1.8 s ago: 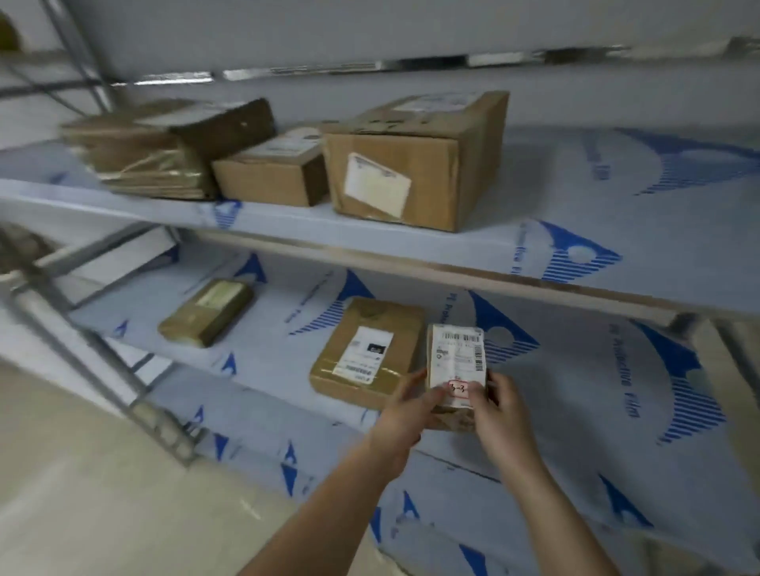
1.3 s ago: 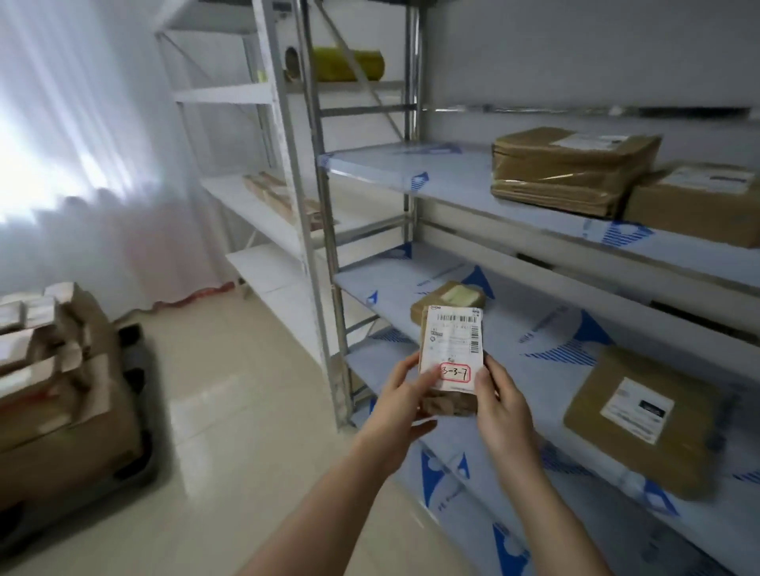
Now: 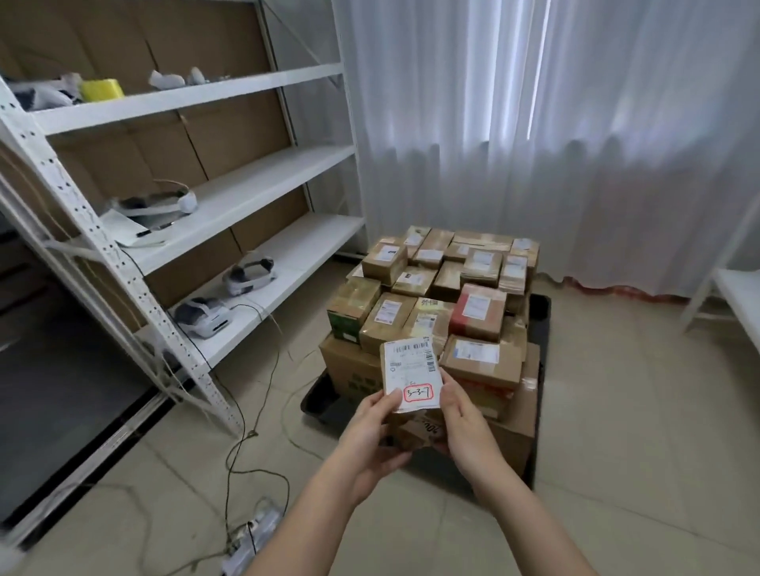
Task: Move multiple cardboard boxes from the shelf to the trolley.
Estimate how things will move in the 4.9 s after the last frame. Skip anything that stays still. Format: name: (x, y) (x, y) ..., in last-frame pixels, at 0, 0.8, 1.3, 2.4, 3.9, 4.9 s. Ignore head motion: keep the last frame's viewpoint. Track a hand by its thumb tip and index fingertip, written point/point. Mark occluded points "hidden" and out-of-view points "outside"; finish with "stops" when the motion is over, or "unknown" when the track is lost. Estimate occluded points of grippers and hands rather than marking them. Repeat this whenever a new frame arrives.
small box with red-marked white label: (413, 390) (416, 276) (424, 273) (433, 284) (444, 300) (436, 288)
left hand: (405, 396)/(399, 393) (421, 297)/(407, 291) (417, 281)/(409, 272) (420, 310)/(416, 286) stops
right hand: (444, 378)/(435, 361) (398, 269)/(428, 267) (418, 276)/(436, 264) (440, 289)/(441, 272) (441, 298)/(443, 306) (433, 291)/(435, 295)

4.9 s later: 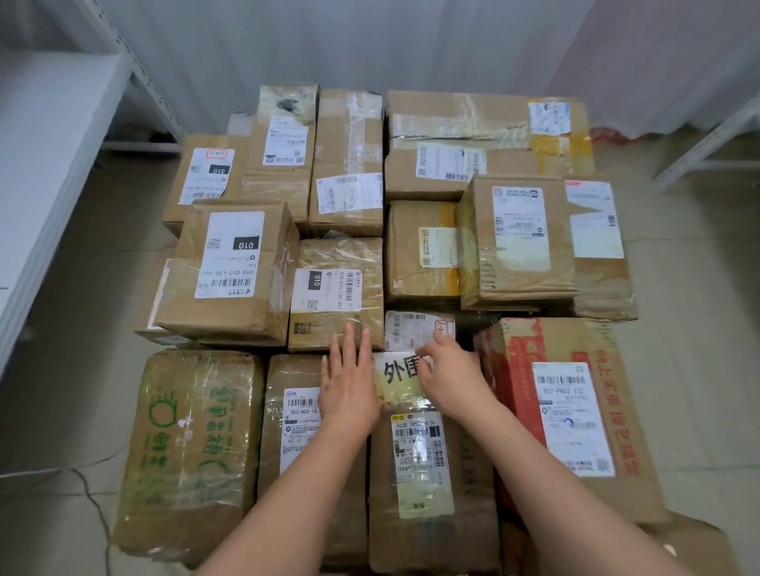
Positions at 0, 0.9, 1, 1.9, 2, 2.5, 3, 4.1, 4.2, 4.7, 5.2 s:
left hand: (387, 399)/(359, 321) outside unknown

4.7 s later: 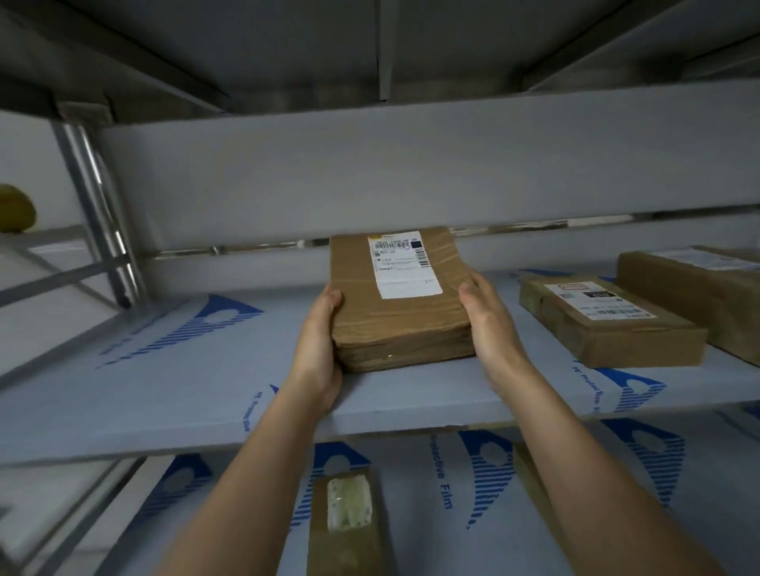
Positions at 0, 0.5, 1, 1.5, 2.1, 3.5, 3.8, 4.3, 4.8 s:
square crumpled cardboard box: (400, 299) (345, 340) hidden hidden hidden hidden hidden hidden hidden
left hand: (342, 292)/(362, 286) (260, 406)/(278, 392) unknown
right hand: (463, 280)/(458, 262) (425, 321)/(409, 287) outside unknown

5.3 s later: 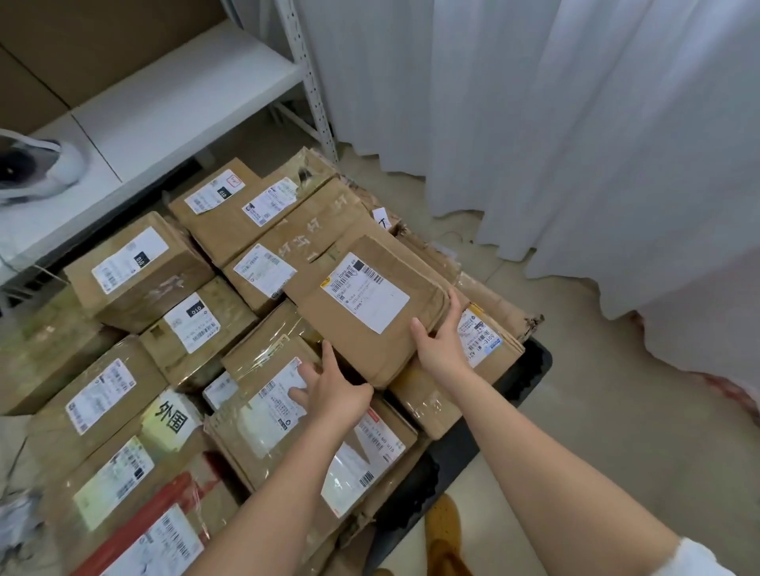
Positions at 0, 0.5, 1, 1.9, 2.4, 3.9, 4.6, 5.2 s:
square crumpled cardboard box: (373, 306) (360, 315) (351, 315) stops
left hand: (361, 385)/(320, 338) (354, 388)/(324, 341) (366, 373)/(340, 338) unknown
right hand: (416, 319)/(450, 286) (404, 329)/(433, 296) (468, 329)/(491, 297) unknown

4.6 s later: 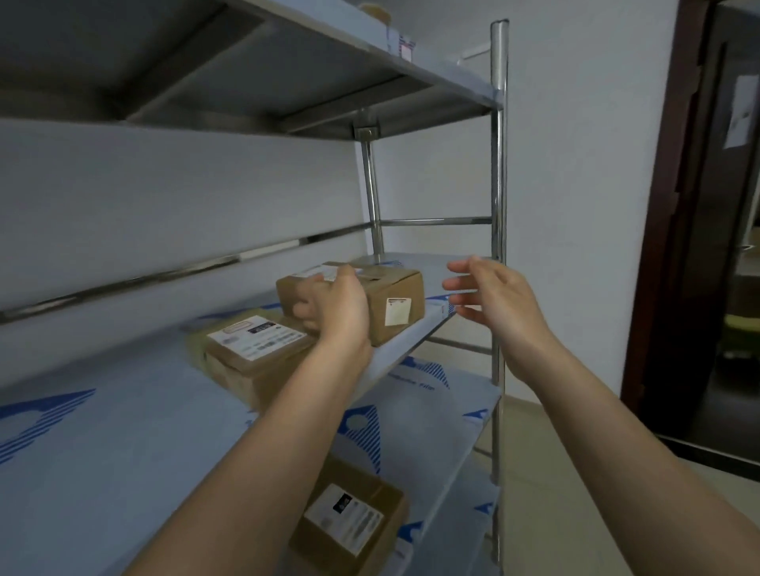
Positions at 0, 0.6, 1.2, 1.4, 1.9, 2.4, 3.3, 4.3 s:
long taped cardboard box with blue-marked label: (362, 298) (367, 296) (383, 272) (385, 269) (393, 261) outside hidden hidden
left hand: (345, 269)/(327, 276) (344, 282)/(340, 291) (361, 279)/(341, 273) (370, 282)/(342, 277) (390, 275)/(334, 273) outside unknown
right hand: (474, 256)/(447, 266) (401, 252)/(381, 269) (402, 242)/(381, 259) (399, 248)/(383, 260) (409, 241)/(385, 254) (133, 565)/(54, 467) unknown

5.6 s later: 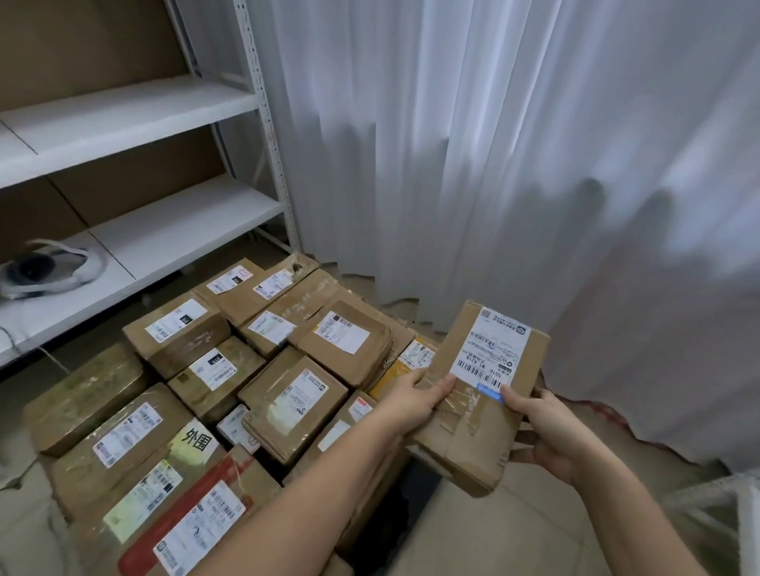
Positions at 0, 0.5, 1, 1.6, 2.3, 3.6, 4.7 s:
long taped cardboard box with blue-marked label: (479, 394) (460, 339) (380, 307) (206, 348) (223, 402) (212, 385) hidden
left hand: (462, 375)/(442, 374) (432, 334)/(402, 347) (349, 314)/(328, 327) (168, 367)/(156, 375) (198, 443)/(182, 441) (206, 357)/(200, 353) unknown
right hand: (493, 392)/(502, 390) (472, 342)/(495, 339) (416, 289)/(424, 285) (253, 333)/(263, 322) (258, 376)/(273, 373) (269, 311)/(267, 321) unknown

